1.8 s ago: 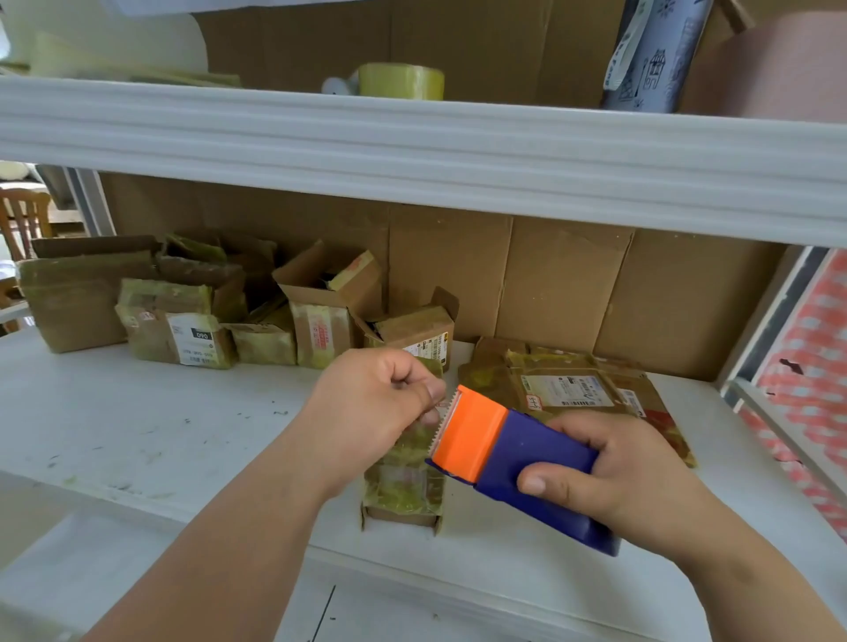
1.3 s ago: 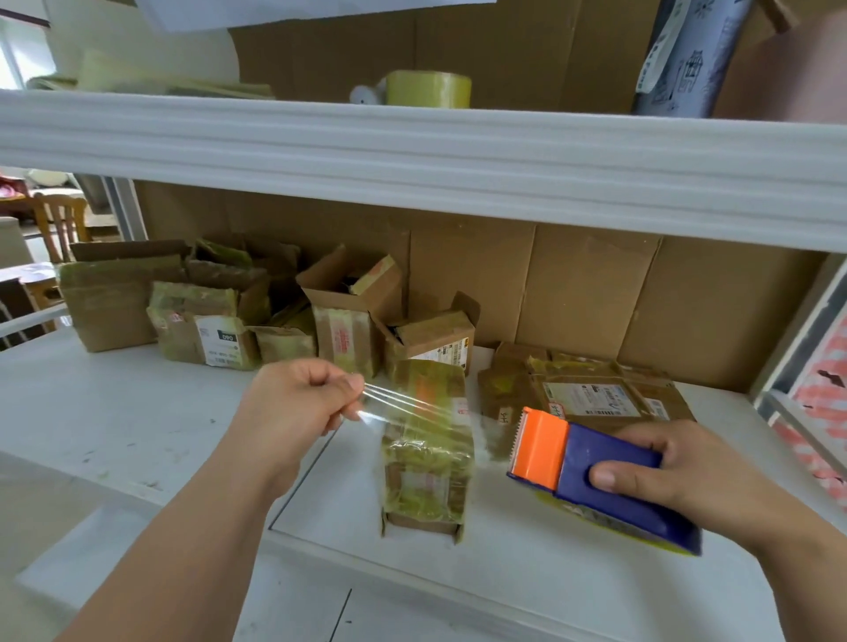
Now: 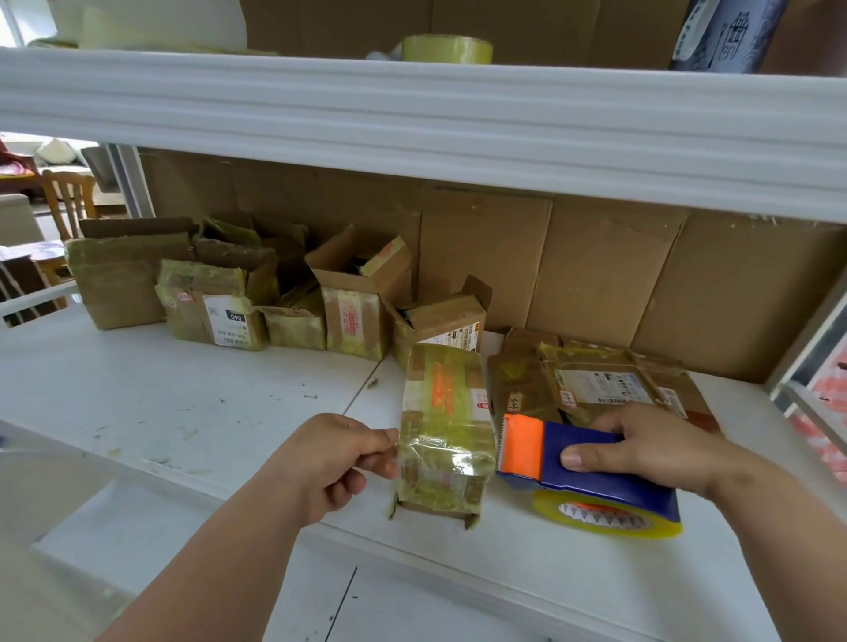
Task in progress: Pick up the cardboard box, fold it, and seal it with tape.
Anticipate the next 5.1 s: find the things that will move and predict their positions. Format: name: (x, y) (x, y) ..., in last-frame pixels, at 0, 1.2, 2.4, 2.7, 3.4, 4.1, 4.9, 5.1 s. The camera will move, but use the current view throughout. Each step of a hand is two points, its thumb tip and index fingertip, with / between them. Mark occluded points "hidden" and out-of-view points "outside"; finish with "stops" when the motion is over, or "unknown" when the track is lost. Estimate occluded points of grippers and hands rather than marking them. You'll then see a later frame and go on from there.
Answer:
blue and orange tape dispenser: (590, 474) (586, 484) (616, 482) (603, 487) (591, 505) (555, 488) (608, 501) (608, 501)
left hand: (395, 436)/(386, 458) (469, 413)/(480, 378) (474, 408)/(485, 377) (476, 410)/(488, 378) (480, 412)/(493, 379) (450, 423)/(446, 376) (397, 447)/(421, 402) (423, 450)/(420, 394)
right hand: (550, 448)/(581, 465) (572, 440)/(595, 479) (599, 457)/(640, 479) (579, 434)/(610, 474) (530, 443)/(561, 445) (554, 477)/(580, 443) (505, 452)/(498, 399) (494, 453)/(497, 400)

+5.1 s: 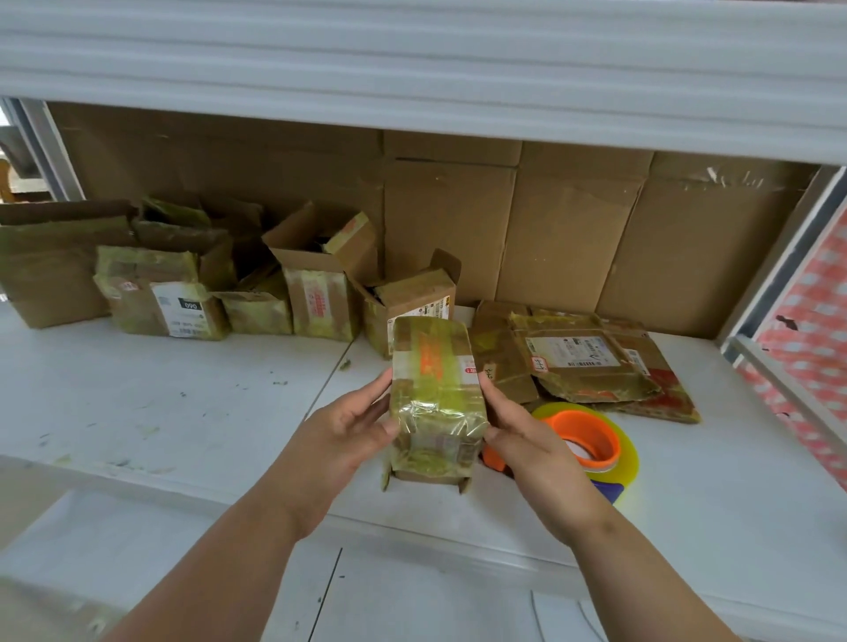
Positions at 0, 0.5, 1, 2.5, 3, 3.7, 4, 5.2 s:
small taped cardboard box: (435, 400) (434, 395) (426, 392) (396, 364) (351, 364) (96, 326) (62, 325) outside
left hand: (402, 425)/(395, 370) (409, 418)/(396, 367) (417, 412)/(406, 363) (362, 367)/(340, 358) (304, 396)/(307, 415) (128, 385)/(120, 352) (65, 356)/(55, 343) outside
right hand: (474, 422)/(474, 370) (471, 424)/(476, 378) (456, 422)/(469, 376) (477, 400)/(489, 367) (401, 384)/(396, 375) (145, 386)/(152, 356) (186, 363)/(224, 313) (38, 350)/(68, 318)

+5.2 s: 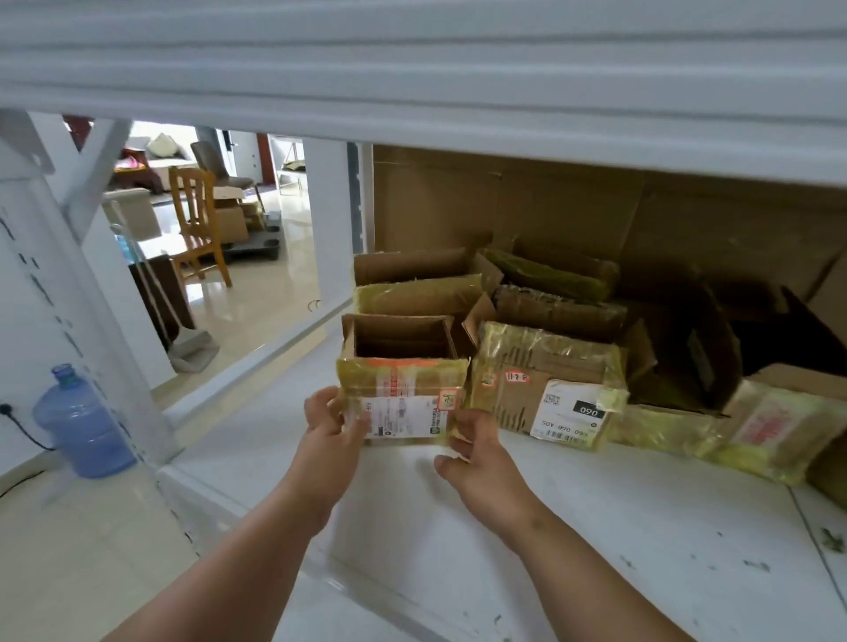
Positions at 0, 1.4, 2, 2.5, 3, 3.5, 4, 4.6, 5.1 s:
small taped cardboard box: (402, 380) (549, 423) stops
left hand: (361, 408)/(348, 388) outside outside outside outside outside outside outside outside
right hand: (436, 458)/(452, 411) outside outside outside outside outside outside unknown

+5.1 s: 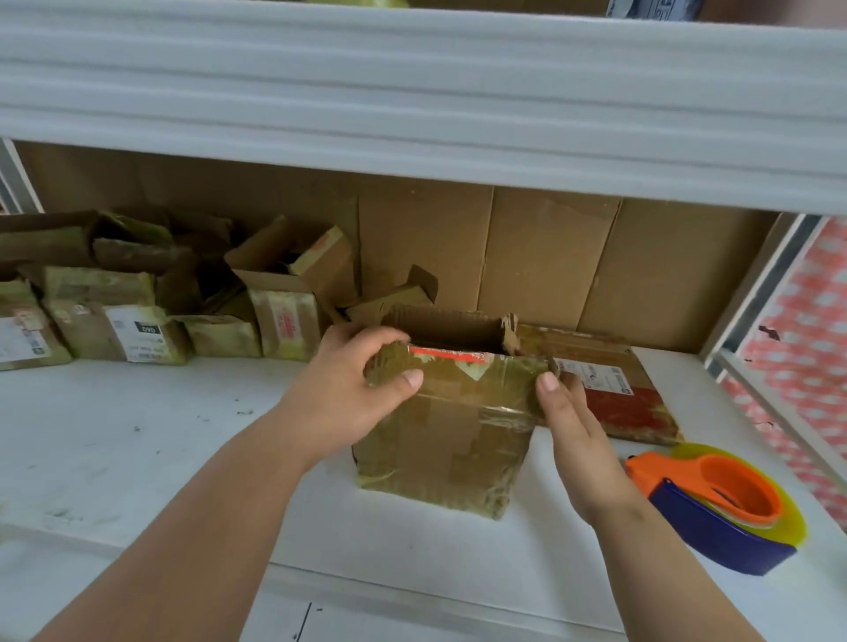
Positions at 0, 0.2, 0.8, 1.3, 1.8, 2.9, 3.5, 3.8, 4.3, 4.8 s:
brown cardboard box with red tape strip: (447, 417) (452, 415) (448, 416) (449, 417) (449, 416) (443, 430) stops
left hand: (419, 366)/(417, 338) (400, 329)/(411, 371) (398, 378)/(406, 358) (381, 378)/(387, 343) (381, 386)/(366, 312) (414, 358)/(403, 351) (394, 355)/(409, 330) (392, 363)/(406, 352) (387, 356)/(399, 339) (420, 386)/(409, 356)
right hand: (542, 370)/(523, 352) (572, 357)/(528, 353) (526, 376)/(506, 372) (525, 381)/(516, 375) (511, 400)/(541, 321) (503, 376)/(508, 385) (507, 381)/(507, 393) (508, 375)/(506, 391) (513, 381)/(511, 382) (498, 418)/(494, 379)

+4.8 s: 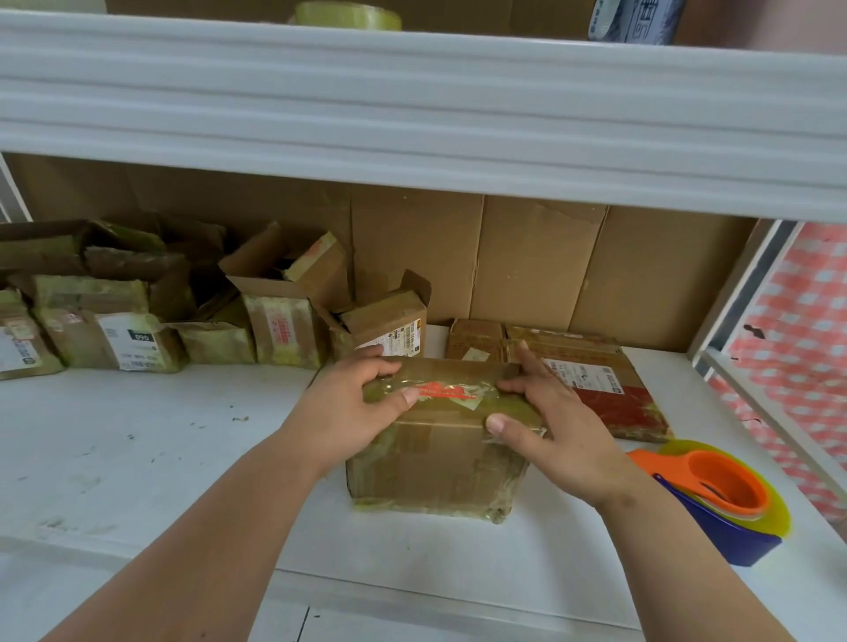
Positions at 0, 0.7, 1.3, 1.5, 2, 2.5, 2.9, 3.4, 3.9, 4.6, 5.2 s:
blue and orange tape dispenser: (712, 498) (712, 498) (708, 495) (702, 489) (635, 423) (536, 376) (504, 367) (487, 368) (472, 360) (499, 363) (506, 366)
left hand: (416, 388)/(404, 360) (390, 378)/(400, 331) (433, 363)/(429, 368) (431, 374)/(437, 372) (435, 372)/(442, 362) (429, 352)/(432, 349) (431, 342)/(446, 326) (410, 336)/(428, 337) (382, 328)/(395, 328) (367, 327)/(383, 334) (362, 319)/(372, 324)
right hand: (492, 418)/(488, 381) (504, 407)/(511, 349) (631, 469)/(669, 461) (683, 515)/(690, 493) (635, 423)/(639, 402) (543, 391)/(537, 343) (512, 377)/(504, 322) (487, 391)/(490, 366) (478, 360)/(488, 355) (517, 356)/(523, 357) (527, 358)/(530, 357)

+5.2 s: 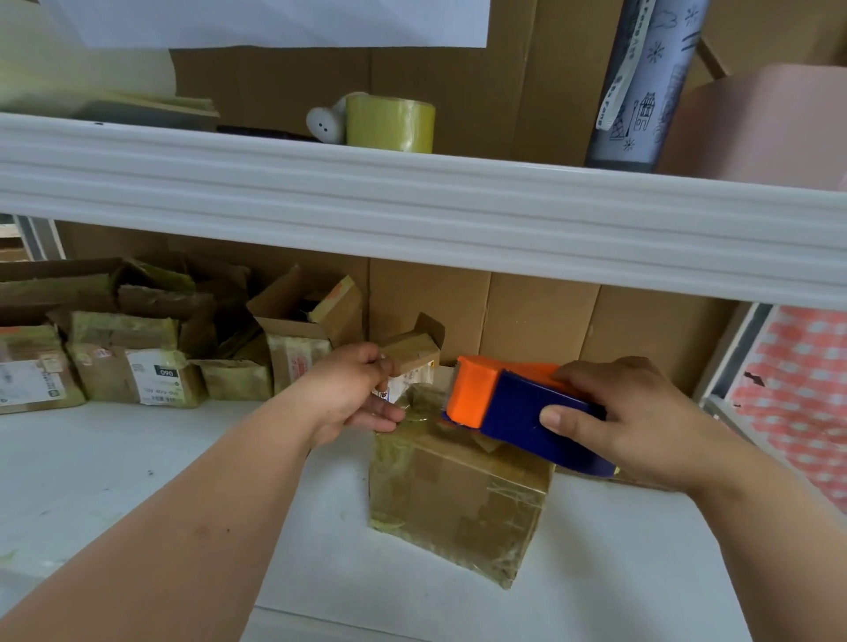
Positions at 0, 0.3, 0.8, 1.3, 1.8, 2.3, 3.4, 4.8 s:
blue and orange tape dispenser: (532, 414) (574, 420) (589, 434) (600, 444) (589, 438) (588, 449) (595, 448) (686, 447)
brown cardboard box with red tape strip: (458, 487) (458, 487) (458, 487) (458, 487) (458, 487) (458, 487) (477, 494) (497, 486)
left hand: (388, 364)/(398, 369) (385, 363)/(395, 370) (383, 368)/(392, 367) (388, 371)/(405, 378) (392, 390)/(401, 399) (398, 401)/(406, 393) (496, 434)/(459, 348) (481, 504)/(485, 382)
right hand: (552, 408)/(550, 405) (592, 403)/(584, 408) (604, 416)/(605, 430) (590, 414)/(619, 438) (580, 390)/(597, 426) (583, 418)/(599, 435) (603, 441)/(610, 449) (665, 416)/(677, 440)

